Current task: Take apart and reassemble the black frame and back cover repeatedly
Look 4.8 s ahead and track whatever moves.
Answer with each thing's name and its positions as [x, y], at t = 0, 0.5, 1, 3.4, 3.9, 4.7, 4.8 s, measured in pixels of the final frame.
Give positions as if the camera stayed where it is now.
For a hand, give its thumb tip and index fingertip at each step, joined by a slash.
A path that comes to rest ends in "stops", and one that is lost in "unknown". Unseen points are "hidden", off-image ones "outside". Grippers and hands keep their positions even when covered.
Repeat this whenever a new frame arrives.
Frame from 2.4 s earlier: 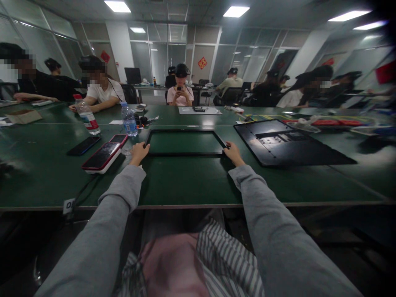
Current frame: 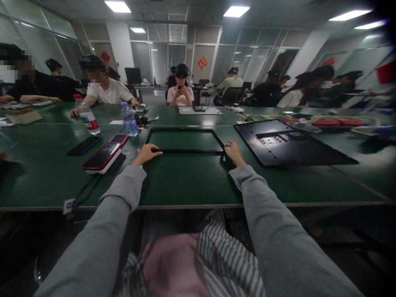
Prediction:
black rectangular monitor frame: [184, 140] [184, 140] [184, 140] [186, 110] [190, 130] [187, 135] [187, 135]
black monitor back cover: [285, 143] [285, 143] [285, 143] [191, 136] [187, 135] stops
right hand: [225, 147]/[227, 140] [223, 146]/[226, 139] [225, 147]/[227, 141] [229, 142]/[231, 137] [229, 137]/[232, 135] [227, 144]/[227, 140] [227, 144]/[227, 140]

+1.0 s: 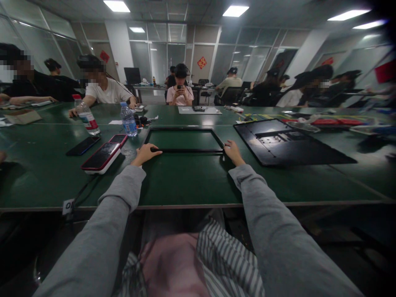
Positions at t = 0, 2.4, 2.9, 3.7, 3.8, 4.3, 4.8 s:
black rectangular monitor frame: [183, 139] [185, 110] [189, 129] [187, 135] stops
black monitor back cover: [284, 142] [191, 135] [187, 134] stops
left hand: [162, 152]/[158, 150] [155, 139]/[151, 138] [162, 146]/[158, 142] [162, 151]/[159, 147] [163, 150]/[158, 148] [151, 142]/[146, 137] [147, 144]/[145, 142]
right hand: [224, 147]/[226, 140] [228, 142]/[230, 137] [229, 137]/[231, 135] [226, 143]/[226, 140] stops

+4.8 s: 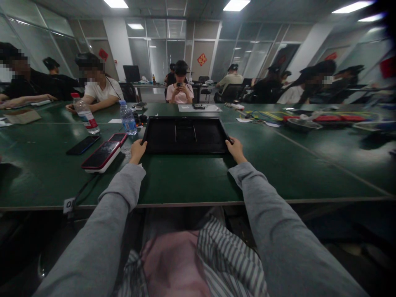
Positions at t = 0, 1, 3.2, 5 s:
black rectangular monitor frame: [186, 134] [185, 134] hidden [188, 118]
black monitor back cover: [186, 134] [185, 134] hidden [283, 139]
left hand: [146, 142]/[145, 140] [148, 139]/[140, 135] [141, 140]/[141, 140] [141, 135]/[138, 134]

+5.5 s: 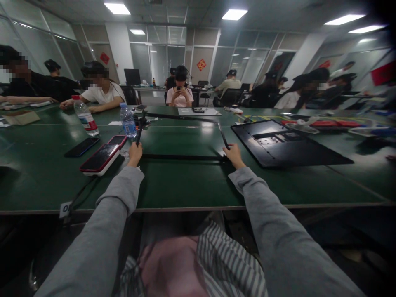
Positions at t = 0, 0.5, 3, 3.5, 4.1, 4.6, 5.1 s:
black rectangular monitor frame: [181, 137] [184, 140] [194, 122] [196, 125] [197, 136] [192, 139] [189, 138]
black monitor back cover: [282, 144] [282, 144] [249, 135] [223, 136] [193, 138] [193, 138] [188, 139]
left hand: [140, 144]/[140, 145] [145, 147]/[144, 146] [159, 145]/[154, 144] [159, 147]/[155, 144] [165, 148]/[163, 146] [163, 152]/[158, 152] [146, 145]/[144, 144]
right hand: [223, 148]/[227, 144] [228, 148]/[227, 143] [254, 155]/[272, 153] unknown

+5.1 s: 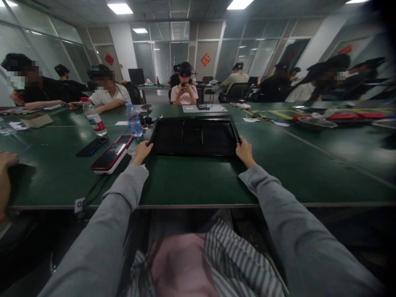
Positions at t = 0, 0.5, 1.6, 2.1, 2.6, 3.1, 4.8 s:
left hand: [152, 144]/[150, 143] [153, 143]/[151, 144] [147, 142]/[148, 145] [157, 139]/[151, 134] [170, 145]/[164, 139] [148, 141]/[146, 140] [145, 141]/[144, 142]
right hand: [236, 143]/[238, 136] [239, 143]/[241, 139] [232, 141]/[235, 136] [226, 140]/[234, 131] [207, 144]/[212, 136] [230, 139]/[231, 133] [228, 142]/[230, 138]

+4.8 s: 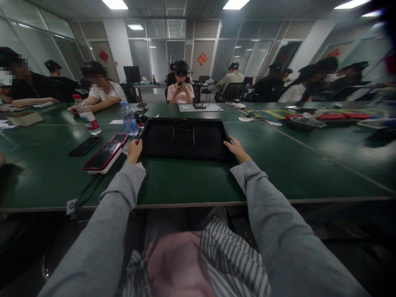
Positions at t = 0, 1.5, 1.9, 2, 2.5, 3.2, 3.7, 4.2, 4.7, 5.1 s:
black rectangular monitor frame: [184, 138] [274, 132] [275, 132] [274, 128] [273, 114] [192, 114] [187, 118] [184, 137] stops
black monitor back cover: [184, 138] [274, 133] stops
right hand: [224, 141]/[225, 137] [285, 155]/[306, 154] [285, 155]/[305, 153] unknown

